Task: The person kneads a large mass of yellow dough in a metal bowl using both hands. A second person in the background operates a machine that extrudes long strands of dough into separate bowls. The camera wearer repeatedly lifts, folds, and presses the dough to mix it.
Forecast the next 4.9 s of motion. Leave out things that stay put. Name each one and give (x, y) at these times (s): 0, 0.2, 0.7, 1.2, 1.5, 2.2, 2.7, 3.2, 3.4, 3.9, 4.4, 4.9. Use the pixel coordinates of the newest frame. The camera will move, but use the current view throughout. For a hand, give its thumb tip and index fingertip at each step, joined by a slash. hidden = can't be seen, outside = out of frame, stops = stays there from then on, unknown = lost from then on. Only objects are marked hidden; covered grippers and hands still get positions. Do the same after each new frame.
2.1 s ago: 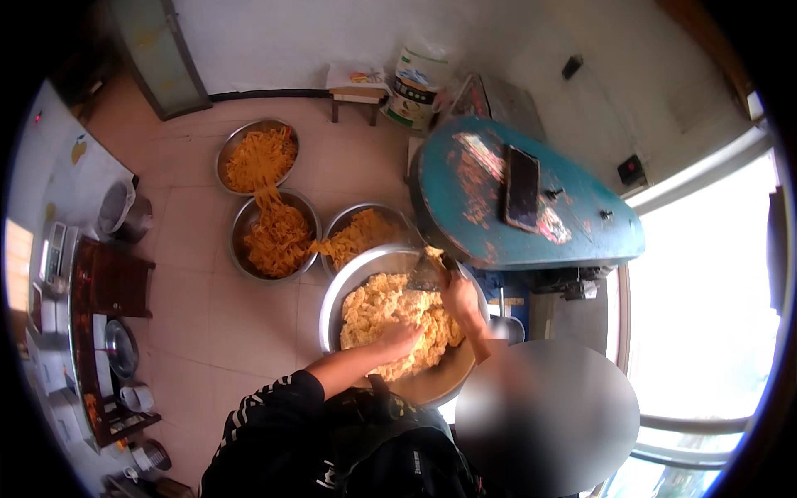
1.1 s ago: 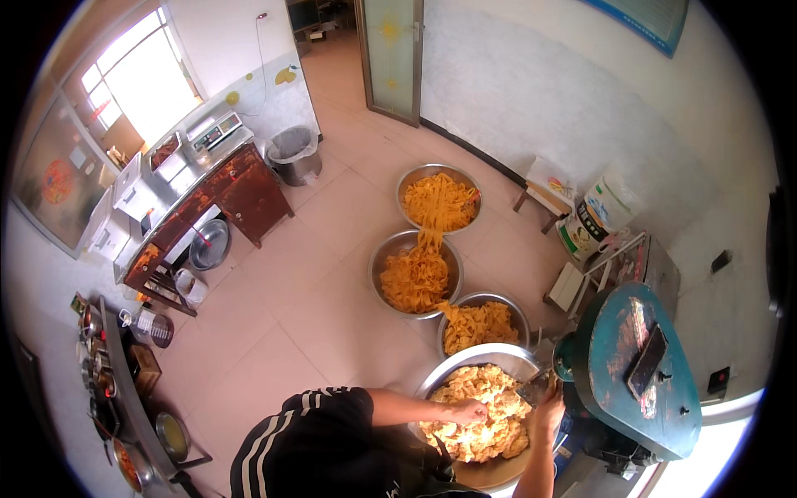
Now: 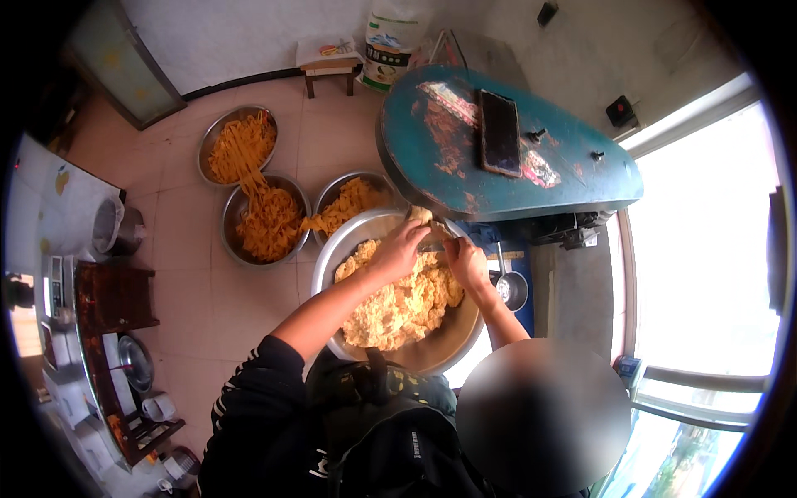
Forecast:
wooden pusher stick: (443, 232) (439, 226) (437, 225) (434, 219) (431, 220) (426, 218) (422, 216) (440, 225) (447, 229) (448, 226) (448, 228) (442, 222)
left hand: (412, 251)/(424, 231) (399, 301)/(408, 287) (413, 310)/(418, 302) (404, 321)/(417, 308) (398, 316)/(403, 289) (390, 306)/(392, 283) (405, 299)/(401, 279) (426, 293)/(415, 262) (428, 254)/(426, 219) (401, 312)/(404, 289) (419, 303)/(414, 302) (407, 305)/(410, 302)
right hand: (446, 241)/(454, 243) (438, 243)/(444, 241) (434, 231)/(441, 232) (431, 227)/(438, 228) (427, 226)/(435, 231) (435, 225)/(439, 230) (427, 217)/(435, 218) (433, 229)/(435, 222) (447, 233)/(456, 239) (440, 228)/(446, 231) (439, 231)/(445, 223) (437, 223)/(442, 212)

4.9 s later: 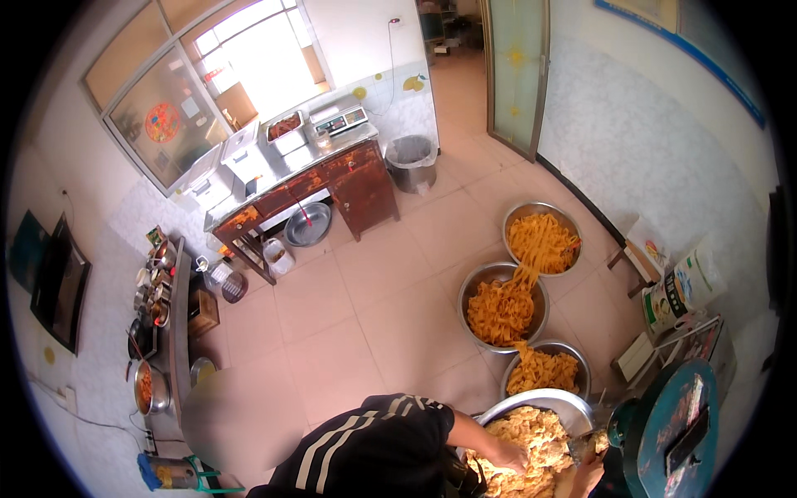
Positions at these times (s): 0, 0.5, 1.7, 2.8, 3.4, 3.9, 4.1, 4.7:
left hand: (516, 472)/(519, 473) (520, 461)/(539, 450) (501, 441)/(506, 437) (504, 438)/(507, 434) (505, 438)/(507, 432) (502, 437)/(505, 432) (504, 435)/(507, 431) (504, 436)/(513, 430)

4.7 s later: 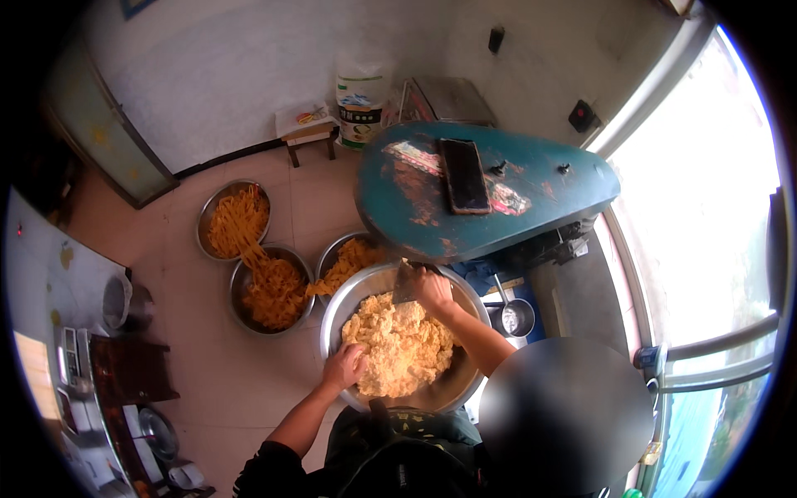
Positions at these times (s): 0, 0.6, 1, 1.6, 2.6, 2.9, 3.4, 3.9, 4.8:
wooden pusher stick: (422, 274) (471, 304) (465, 312) (467, 315) (458, 318) (458, 319) (412, 267) (447, 287) (455, 317)
left hand: (364, 359)/(362, 348) (406, 291)/(419, 279) (450, 334)/(455, 319) (417, 339)/(419, 327) (356, 359)/(351, 358) (355, 361)/(353, 359) (383, 360)/(375, 340) (410, 306)/(416, 286) (429, 343)/(432, 324)
right hand: (413, 274)/(414, 268) (474, 316)/(480, 312) (469, 328)/(472, 322) (468, 327)/(472, 325) (457, 332)/(463, 327) (461, 331)/(466, 325) (412, 276)/(412, 277) (451, 295)/(456, 293) (459, 332)/(465, 321)

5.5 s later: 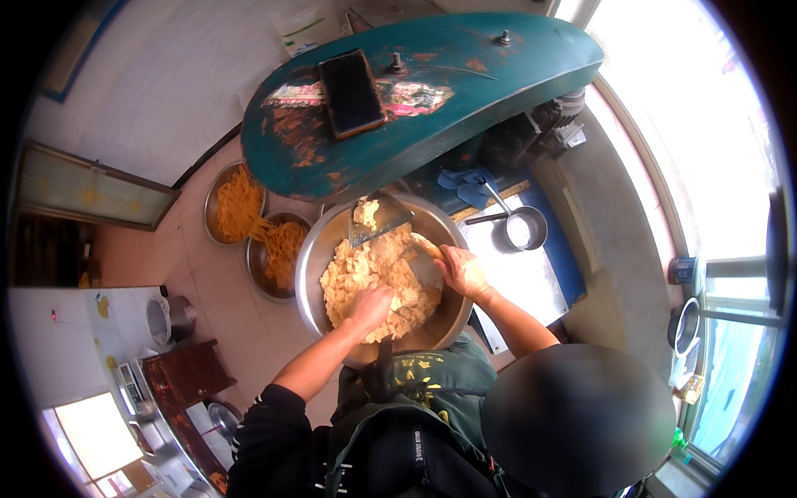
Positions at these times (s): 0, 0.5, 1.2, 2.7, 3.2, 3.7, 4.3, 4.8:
wooden pusher stick: (430, 248) (384, 218) (384, 208) (383, 208) (391, 225) (382, 209) (396, 210) (390, 203)
left hand: (383, 303)/(389, 296) (367, 306)/(375, 287) (368, 313)/(373, 284) (374, 263)/(381, 247) (379, 241)/(369, 203) (379, 289)/(375, 267) (355, 295)/(347, 288) (343, 316)/(339, 306)
right hand: (439, 263)/(444, 249) (378, 224)/(393, 225) (385, 214)/(401, 214) (382, 206)/(394, 209) (393, 226)/(399, 226) (376, 212)/(392, 213) (392, 212)/(407, 211) (389, 208)/(400, 202)

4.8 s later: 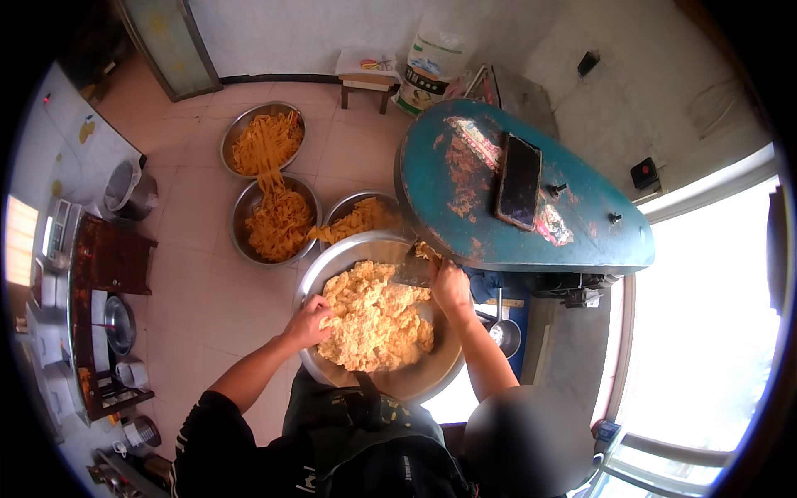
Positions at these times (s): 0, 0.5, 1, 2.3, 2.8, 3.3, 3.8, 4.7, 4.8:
wooden pusher stick: (436, 261) (434, 263) (432, 257) (423, 266) (427, 256) (420, 256) (411, 266) (438, 365) (419, 371)
left hand: (329, 328)/(331, 317) (326, 338)/(332, 323) (337, 341)/(334, 327) (340, 345)/(336, 340) (339, 346)/(335, 341) (339, 347)/(337, 342) (337, 348)/(336, 341) (357, 314)/(364, 296) (345, 329)/(348, 302)
right hand: (434, 266)/(443, 266) (429, 266)/(438, 268) (428, 266)/(440, 264) (422, 266)/(425, 257) (426, 259)/(427, 254) (420, 265)/(420, 251) (413, 263)/(414, 264) (441, 375)/(442, 374) (426, 378)/(423, 379)

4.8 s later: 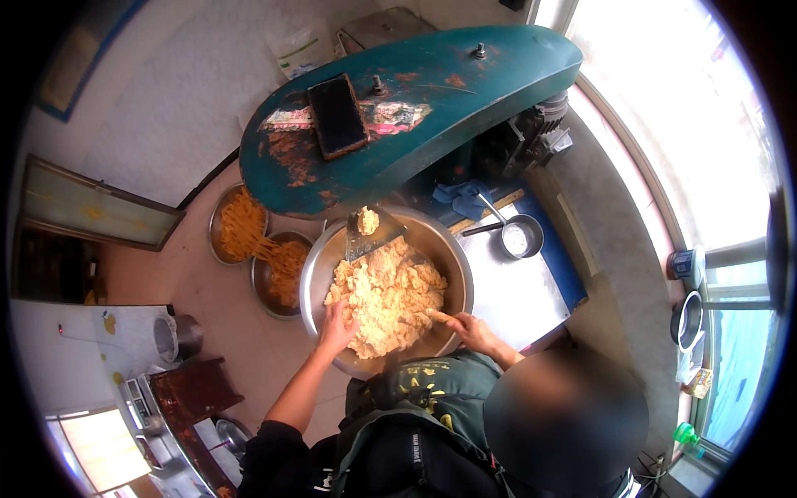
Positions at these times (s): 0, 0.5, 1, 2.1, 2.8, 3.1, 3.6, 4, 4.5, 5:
large metal mixing bowl: (387, 293) (392, 286) (407, 284) stops
wooden pusher stick: (443, 319) (449, 300) (472, 273) (483, 282) (384, 215) (377, 213) (386, 213) (380, 215) (393, 215) (390, 224)
mass of yellow dough: (386, 298) (391, 296) (406, 293) (398, 298) (394, 296) stops
left hand: (358, 321)/(345, 298) (381, 346)/(364, 309) (396, 325)/(384, 302) (396, 320)/(390, 304) (388, 319)/(383, 306) (389, 321)/(389, 312) (370, 320)/(383, 317) (398, 297)/(391, 284) (372, 249)/(367, 221) (398, 302)/(391, 284)
right hand: (451, 321)/(454, 323) (458, 306)/(460, 308) (480, 279)/(484, 280) (485, 289)/(492, 287) (380, 223)/(390, 219) (372, 219)/(381, 208) (383, 223)/(395, 217) (377, 220)/(391, 218) (385, 222)/(398, 221) (384, 230)/(396, 228)

